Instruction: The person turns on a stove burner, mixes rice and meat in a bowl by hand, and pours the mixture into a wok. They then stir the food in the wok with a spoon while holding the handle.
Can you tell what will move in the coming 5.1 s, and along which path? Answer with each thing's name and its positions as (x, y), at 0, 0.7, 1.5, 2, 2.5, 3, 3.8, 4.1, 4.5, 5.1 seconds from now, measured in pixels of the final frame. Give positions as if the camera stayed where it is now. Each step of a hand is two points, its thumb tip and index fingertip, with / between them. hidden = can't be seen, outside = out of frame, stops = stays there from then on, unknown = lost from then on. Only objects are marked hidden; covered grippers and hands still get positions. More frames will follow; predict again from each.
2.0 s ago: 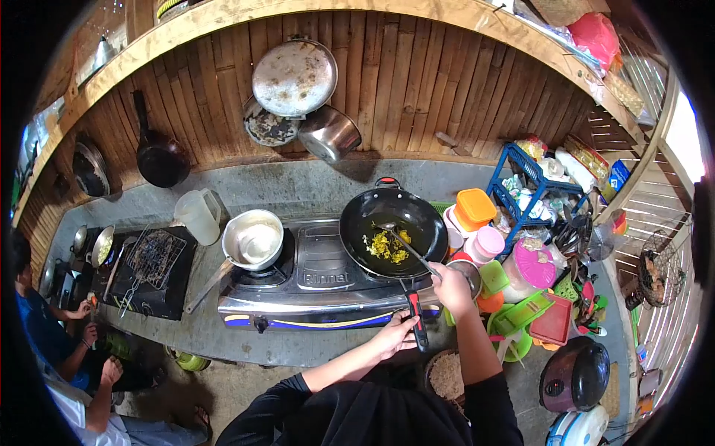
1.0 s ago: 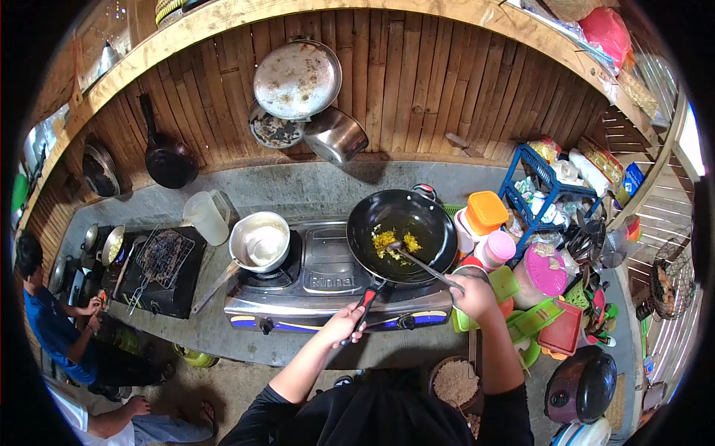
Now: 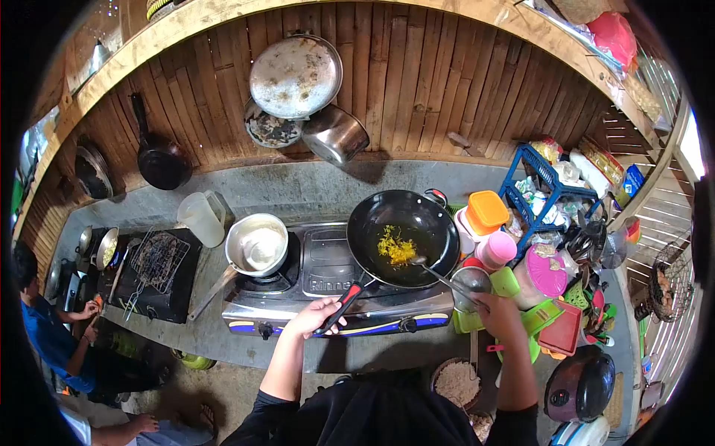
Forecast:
long metal spoon: (447, 282) (458, 278) (432, 268) (473, 288) (465, 284) (461, 281) (455, 281) (459, 285) (463, 288) (457, 294)
left hand: (338, 304)/(346, 303) (324, 316)/(332, 315) (326, 326)/(327, 314) (375, 336)/(380, 335) (408, 323)/(410, 334) (407, 323)/(412, 332) (407, 324)/(415, 333) (404, 325)/(410, 333) (368, 332)/(377, 335) (414, 326)/(415, 333)
right hand: (477, 306)/(473, 296) (490, 302)/(484, 290) (456, 292)/(453, 281) (496, 313)/(493, 298) (485, 311)/(482, 298) (479, 309)/(479, 296) (476, 310)/(476, 296) (483, 312)/(483, 297) (491, 317)/(489, 305) (481, 326)/(481, 314)

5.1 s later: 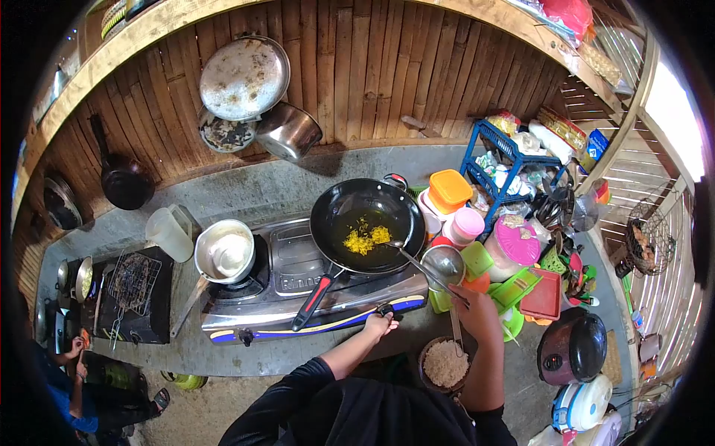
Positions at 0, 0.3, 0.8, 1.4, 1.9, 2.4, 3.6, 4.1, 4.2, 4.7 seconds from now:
long metal spoon: (427, 272) (422, 274) (418, 273) (389, 249) (426, 264) (395, 244) (390, 253) (425, 277) (416, 273) (392, 245)
left hand: (392, 311)/(394, 318) (392, 311)/(393, 318) (369, 317)/(376, 325) (293, 304)/(309, 308) (315, 315)/(310, 294) stops
right hand: (456, 301)/(454, 289) (452, 301)/(449, 288) (451, 298)/(446, 287) (418, 270)/(412, 259) (459, 285)/(457, 274) (418, 268)/(416, 257) (421, 278)/(418, 265) (461, 302)/(457, 292) (449, 296)/(445, 285) (417, 270)/(416, 257)

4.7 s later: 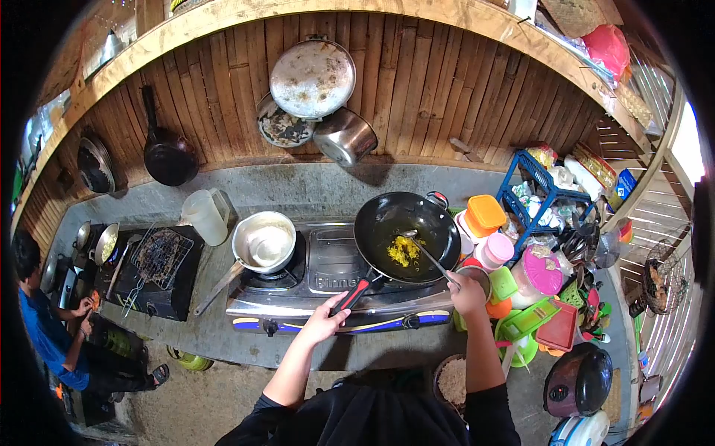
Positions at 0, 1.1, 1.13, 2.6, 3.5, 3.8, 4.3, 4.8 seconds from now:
long metal spoon: (431, 258) (434, 251) (434, 251) (436, 260) (434, 273) (431, 266) (470, 279) (441, 258)
right hand: (452, 284)/(451, 272) (453, 279)/(452, 268) (453, 279)/(453, 268) (457, 288)/(455, 275) (459, 299)/(457, 287) (456, 292)/(453, 281) (498, 303)/(495, 292) (464, 282)/(460, 272)

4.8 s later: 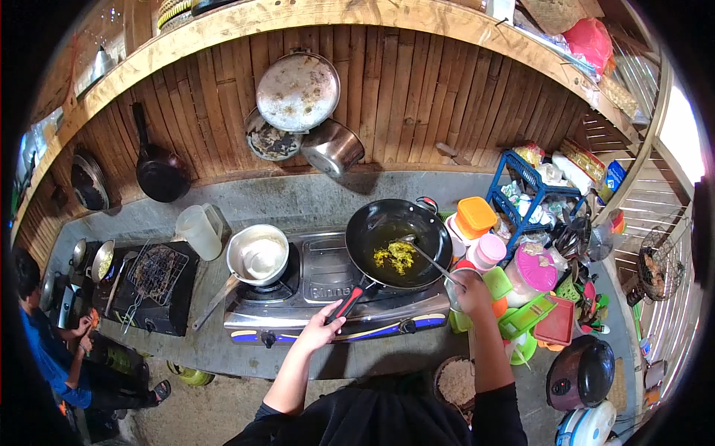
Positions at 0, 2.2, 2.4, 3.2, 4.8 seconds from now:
long metal spoon: (432, 262) (429, 280) (419, 268) (451, 285) (424, 270)
right hand: (456, 284)/(452, 275) (457, 304)/(454, 293) (444, 297)/(442, 284) (478, 310)/(476, 298) (445, 297)/(443, 285)

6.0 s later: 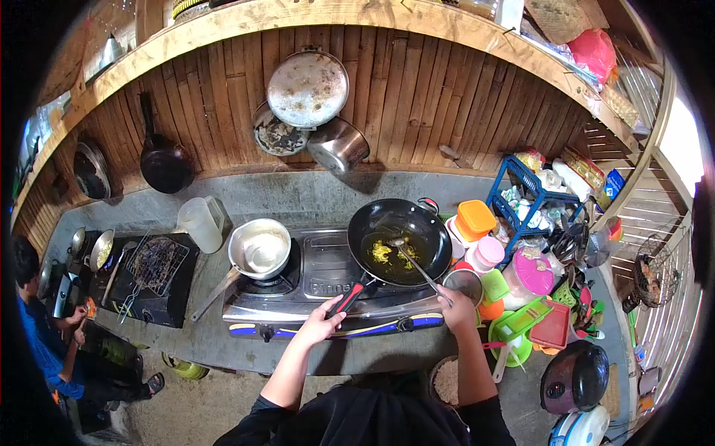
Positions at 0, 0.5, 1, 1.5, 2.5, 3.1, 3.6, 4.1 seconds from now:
long metal spoon: (421, 270) (440, 285) (443, 277) (433, 272) (419, 267) (450, 287) (435, 276) (423, 274)
right hand: (441, 300)/(440, 287) (467, 309)/(465, 298) (465, 304)/(465, 293) (453, 298)/(453, 286) (439, 295)/(438, 283) (477, 312)/(475, 301) (459, 304)/(459, 293) (448, 298)/(446, 287)

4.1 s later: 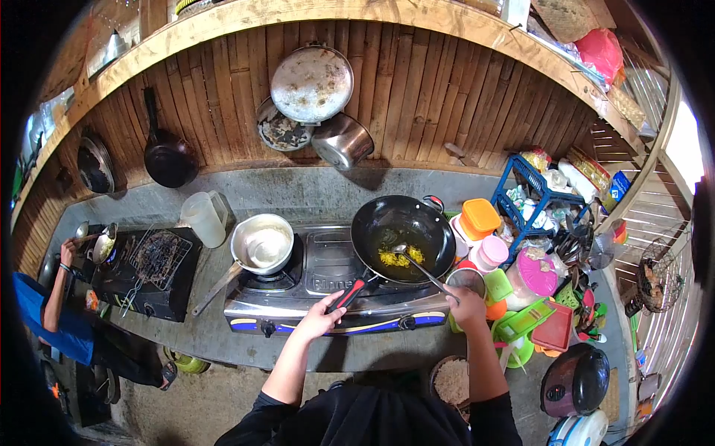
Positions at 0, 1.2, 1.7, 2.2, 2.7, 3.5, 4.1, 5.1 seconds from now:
long metal spoon: (426, 272) (434, 268) (456, 290) (429, 268) (448, 283) (437, 267) (458, 288) (445, 280)
right hand: (450, 298)/(449, 286) (455, 292)/(454, 281) (483, 314)/(481, 303) (449, 297)/(449, 286) (473, 307)/(472, 295) (454, 294)/(454, 283) (485, 311)/(483, 301) (471, 303)/(468, 293)

